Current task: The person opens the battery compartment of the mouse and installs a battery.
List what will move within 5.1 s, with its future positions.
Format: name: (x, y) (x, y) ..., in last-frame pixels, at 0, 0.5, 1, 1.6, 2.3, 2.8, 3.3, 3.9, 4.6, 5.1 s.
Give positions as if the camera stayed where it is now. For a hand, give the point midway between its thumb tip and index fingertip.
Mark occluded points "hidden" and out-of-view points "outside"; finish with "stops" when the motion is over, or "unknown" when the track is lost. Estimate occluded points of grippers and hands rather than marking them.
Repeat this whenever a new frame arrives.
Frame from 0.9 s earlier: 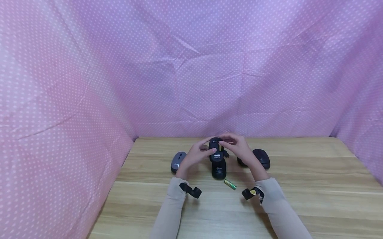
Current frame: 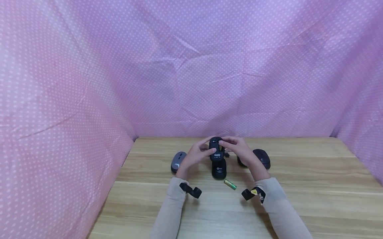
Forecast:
left hand: (215, 143) (215, 144) (216, 145) (216, 144) (216, 146) (214, 145) (212, 144) (207, 142) stops
right hand: (219, 141) (219, 142) (220, 143) (221, 143) (221, 143) (220, 142) (218, 142) (219, 145) (222, 150) (221, 153)

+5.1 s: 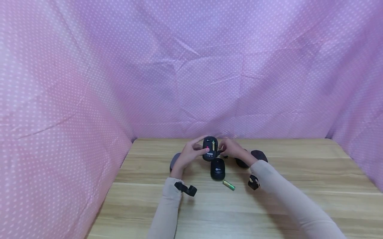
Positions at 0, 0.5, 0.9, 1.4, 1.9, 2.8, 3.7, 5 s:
black battery cover: (221, 153) (221, 154) (221, 154) (221, 154) (221, 152) (222, 146) (223, 131) (219, 136)
right hand: (219, 153) (220, 155) (220, 155) (220, 155) (220, 155) (221, 147) (224, 132) (220, 139)

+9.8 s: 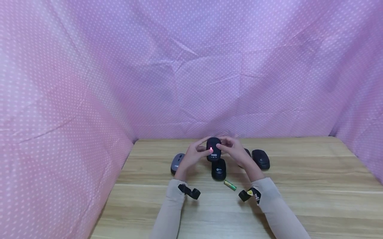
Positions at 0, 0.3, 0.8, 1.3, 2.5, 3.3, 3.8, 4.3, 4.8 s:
black wireless mouse: (214, 149) (214, 150) (215, 149) (214, 146) (206, 151) (204, 159) (201, 163) (201, 166) (201, 168)
left hand: (210, 144) (210, 145) (210, 145) (209, 145) (205, 153) (201, 160) (199, 164) (199, 168) (199, 169)
right hand: (216, 143) (217, 145) (220, 147) (218, 145) (208, 154) (204, 161) (202, 165) (201, 168) (201, 170)

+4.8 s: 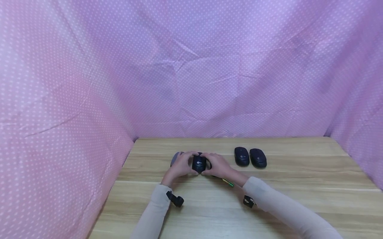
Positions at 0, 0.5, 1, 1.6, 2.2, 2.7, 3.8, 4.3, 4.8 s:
black wireless mouse: (199, 163) (199, 163) (196, 160) (194, 157) (197, 160) stops
left hand: (197, 165) (196, 165) (195, 163) (193, 160) (184, 153) (175, 157) (176, 162) stops
right hand: (199, 166) (198, 166) (197, 163) (196, 161) (193, 158) (186, 161) (179, 161) stops

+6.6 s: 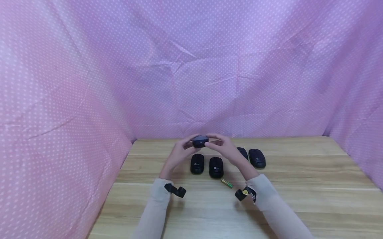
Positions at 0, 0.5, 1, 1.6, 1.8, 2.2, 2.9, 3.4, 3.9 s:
gray wireless mouse: (200, 141) (206, 141) (210, 142) (212, 144) stops
left hand: (198, 142) (205, 140) (207, 135) (208, 137) stops
right hand: (205, 140) (211, 140) (214, 138) (216, 137) (215, 135) (215, 136) stops

